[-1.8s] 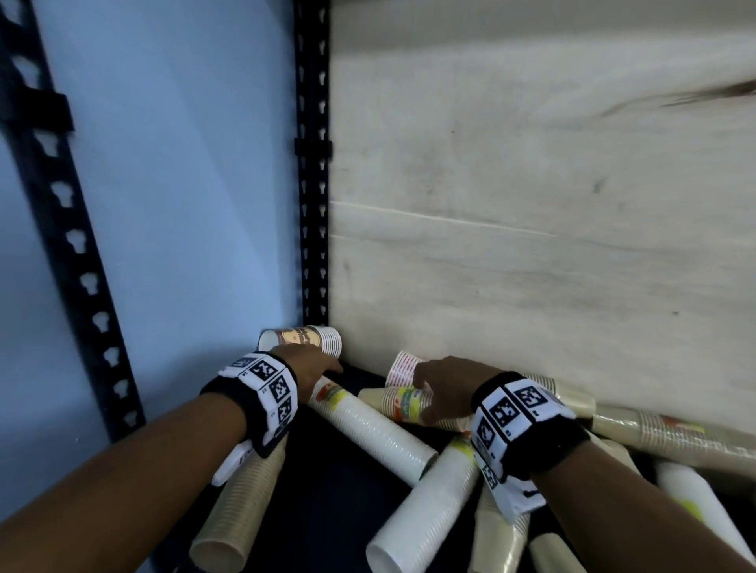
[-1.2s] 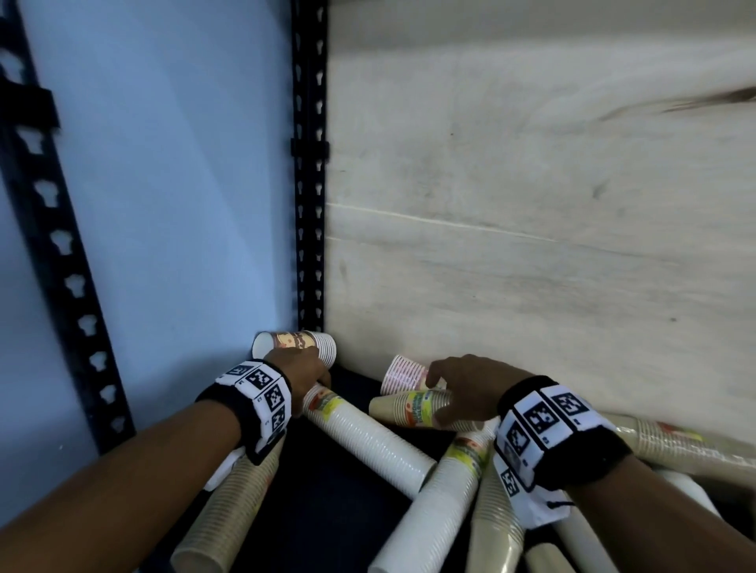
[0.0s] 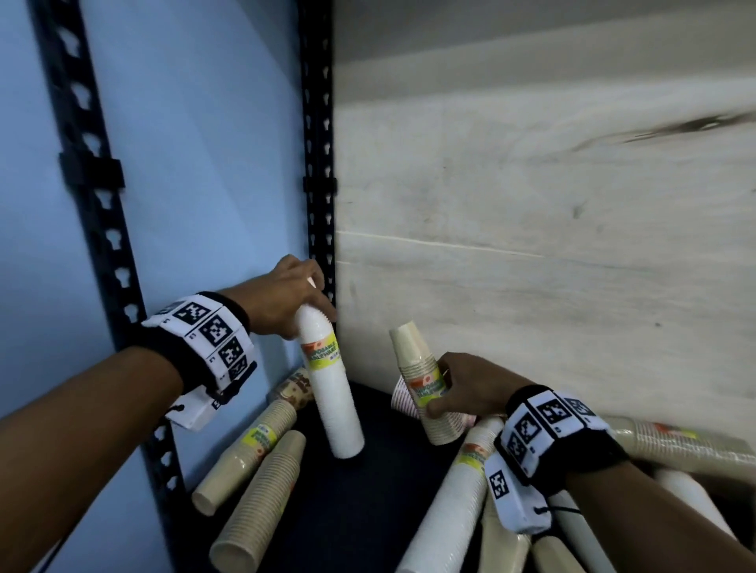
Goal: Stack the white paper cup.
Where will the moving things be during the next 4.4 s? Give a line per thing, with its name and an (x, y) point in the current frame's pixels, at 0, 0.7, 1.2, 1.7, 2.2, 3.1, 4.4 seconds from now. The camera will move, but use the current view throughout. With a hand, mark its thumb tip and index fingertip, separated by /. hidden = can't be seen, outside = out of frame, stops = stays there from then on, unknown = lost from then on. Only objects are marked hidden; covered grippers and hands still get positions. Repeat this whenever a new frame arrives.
tall white paper cup stack: (330, 380) (334, 364) (332, 363) (331, 346) (338, 335) (344, 332) (344, 332)
short brown paper cup stack: (425, 383) (419, 419) (420, 422) (379, 377) (380, 362) stops
tall white paper cup stack: (452, 502) (452, 502) (452, 502) (452, 502) (452, 502) (452, 502) (440, 532)
left hand: (298, 333)/(338, 316) (350, 314)/(344, 264) (349, 389)/(338, 340) (336, 375)/(331, 332) (344, 367)/(341, 330) (329, 368)/(323, 333) (255, 466)/(238, 436)
right hand: (424, 412)/(433, 383) (410, 434)/(422, 394) (420, 398)/(413, 367) (379, 350)/(386, 333) (375, 339)/(384, 324) (384, 341)/(399, 326) (426, 479)/(445, 455)

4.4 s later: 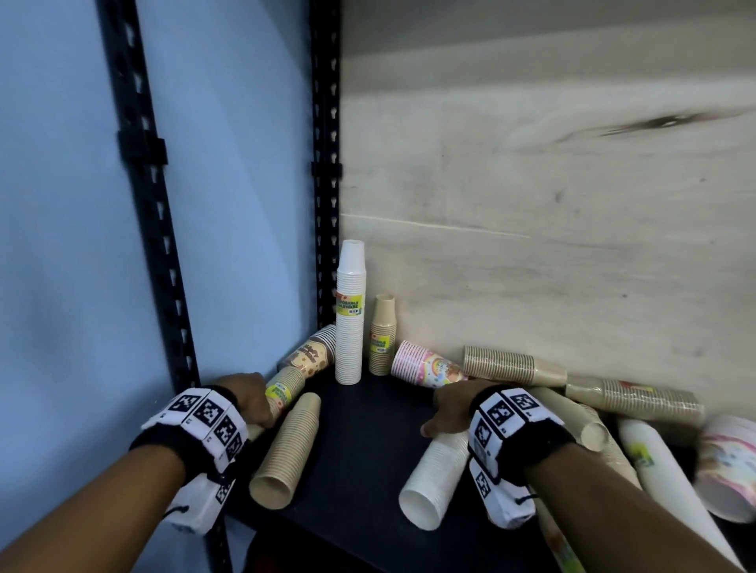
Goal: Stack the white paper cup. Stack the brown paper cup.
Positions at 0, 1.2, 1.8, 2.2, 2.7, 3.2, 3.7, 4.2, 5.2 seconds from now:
short brown paper cup stack: (276, 397) (351, 372) (352, 366) (355, 364) (358, 367) (359, 366) (365, 353) stops
tall white paper cup stack: (439, 467) (447, 429) (422, 365) (416, 342) (416, 344) (416, 345) (408, 330) stops
left hand: (274, 420)/(256, 396) (358, 361)/(348, 326) (362, 359)/(356, 326) (352, 361)/(355, 325) (363, 366)/(349, 315) (361, 372)/(353, 334) (367, 359)/(356, 328) (352, 372)/(347, 352) (312, 375)/(297, 366)
right hand: (425, 429)/(440, 412) (437, 402)/(469, 373) (398, 371)/(437, 343) (389, 363)/(429, 320) (404, 394)/(412, 361) (404, 393)/(411, 364) (394, 374)/(412, 350) (397, 383)/(414, 362) (392, 413)/(418, 414)

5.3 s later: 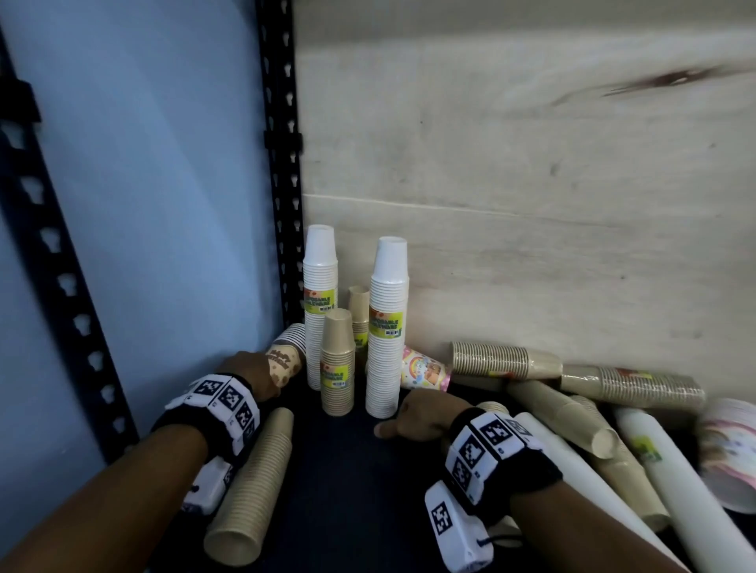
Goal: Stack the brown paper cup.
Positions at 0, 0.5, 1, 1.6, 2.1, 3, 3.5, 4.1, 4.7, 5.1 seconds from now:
brown patterned paper cup stack: (285, 358) (266, 354) (275, 364) (362, 397) (369, 410) (370, 410) (369, 410) (369, 410) (360, 409) (332, 402)
wide brown paper cup stack: (252, 487) (252, 487) (252, 487) (252, 487) (254, 487) (273, 392) (270, 390) (272, 392) (268, 389) (255, 385)
left hand: (279, 382)/(259, 375) (250, 340)/(231, 332) (276, 317)/(258, 317) (312, 356)/(268, 378) (296, 422)/(257, 432) (302, 368)/(252, 348) (287, 420)/(268, 384) (283, 446)/(271, 407) (276, 441)/(265, 407) (264, 434)/(252, 404)
right hand: (373, 424)/(403, 415) (359, 426)/(387, 416) (322, 400)/(343, 363) (341, 419)/(356, 380) (350, 431)/(360, 391) (351, 422)/(363, 375) (358, 445)/(371, 407) (354, 455)/(371, 403) (349, 446)/(375, 402) (318, 435)/(356, 389)

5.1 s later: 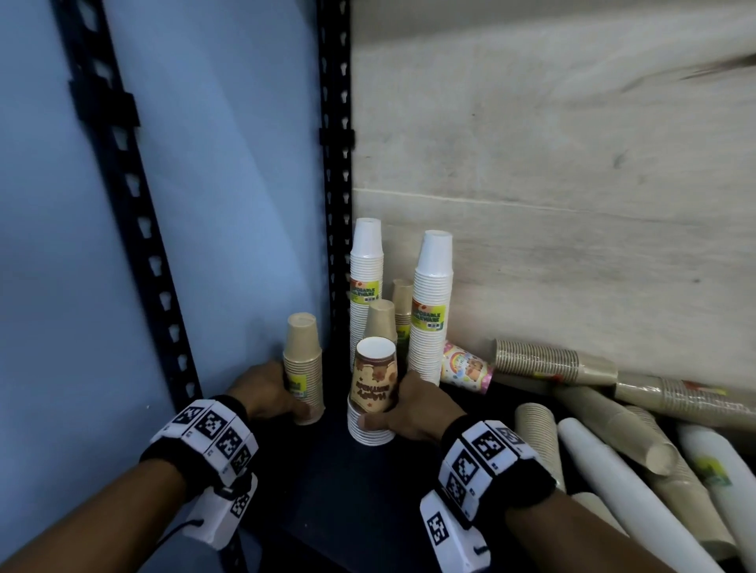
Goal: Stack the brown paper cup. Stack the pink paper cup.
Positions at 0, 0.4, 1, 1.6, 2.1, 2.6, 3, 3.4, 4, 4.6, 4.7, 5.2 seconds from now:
brown patterned paper cup stack: (373, 390) (358, 386) (357, 385) (366, 387) (363, 386) (363, 385) (363, 388) (363, 389) (361, 388) (360, 389) (362, 388) (377, 368)
pink patterned paper cup stack: (464, 369) (464, 369) (464, 369) (464, 369) (456, 360) (472, 365) (487, 370) (506, 377) (446, 410) (432, 411) (436, 411) (490, 444)
short brown paper cup stack: (553, 363) (553, 363) (553, 363) (553, 363) (553, 363) (553, 363) hidden hidden hidden hidden hidden (526, 379)
left hand: (310, 413)/(300, 385) (314, 415)/(302, 386) (304, 421)/(286, 406) (390, 352)/(364, 335) (378, 355)/(367, 339) (375, 357)/(367, 338) (375, 359)/(367, 341) (380, 357)/(367, 343) (375, 358)/(367, 341) (371, 358)/(367, 339) (372, 360)/(366, 336) (498, 354)/(480, 347)
right hand: (359, 419)/(397, 380) (336, 411)/(391, 375) (354, 424)/(385, 394) (449, 385)/(466, 356) (461, 379)/(468, 352) unknown

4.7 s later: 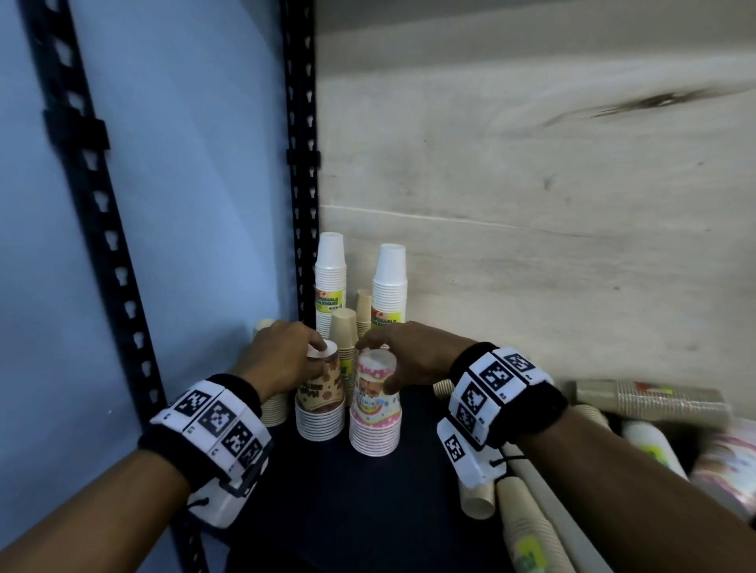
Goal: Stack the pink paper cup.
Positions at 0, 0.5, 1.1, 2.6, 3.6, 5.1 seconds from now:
pink patterned paper cup stack: (376, 402) (385, 411) (380, 381) stops
short brown paper cup stack: hidden (479, 381) (496, 373) (485, 347) (472, 362) (473, 355)
short brown paper cup stack: (555, 424) (555, 424) (555, 424) (551, 400) (538, 378) (516, 363)
left hand: (330, 363)/(327, 342) (439, 353)/(425, 348) (498, 379)/(487, 358) (484, 370)/(487, 330) (490, 341)/(475, 315) (489, 328)/(473, 313)
right hand: (385, 387)/(360, 341) (503, 399)/(493, 361) (557, 416)/(589, 416) (539, 400)/(566, 383) (530, 358)/(537, 324) (518, 344)/(513, 313)

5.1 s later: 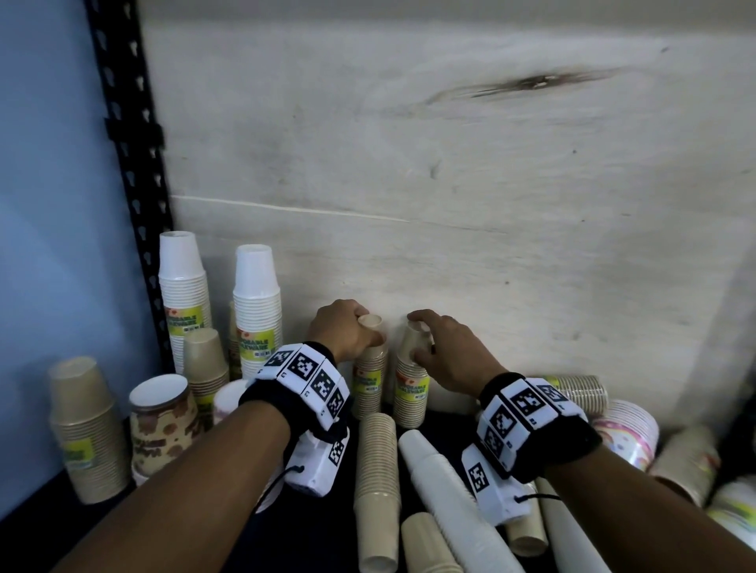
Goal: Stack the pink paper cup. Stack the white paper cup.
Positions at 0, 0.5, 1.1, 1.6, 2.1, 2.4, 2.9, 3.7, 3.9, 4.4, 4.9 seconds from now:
short brown paper cup stack: (377, 491) (377, 491) (378, 504) (366, 480) (348, 432) (345, 419) (355, 403) (362, 393) stops
tall white paper cup stack: (458, 506) (458, 506) (458, 506) (490, 537) (487, 482) (465, 411) (430, 356) (431, 360) (431, 359) (427, 361) (425, 362)
left hand: (385, 336)/(369, 318) (382, 333)/(358, 315) (392, 525)/(362, 535) (372, 514)/(334, 467) (336, 392)/(304, 353) (345, 363)/(315, 321) (364, 351)/(348, 342) (377, 401)/(348, 355) (371, 420)/(347, 380) (365, 434)/(347, 408) (371, 447)/(354, 408)
right hand: (415, 351)/(410, 315) (423, 367)/(436, 323) (462, 502)/(495, 508) (431, 513)/(475, 506) (446, 452)/(476, 391) (449, 388)/(472, 332) (416, 354)/(460, 328) (414, 403)/(444, 371) (424, 423)/(436, 393) (417, 435)/(424, 406) (411, 447)/(418, 425)

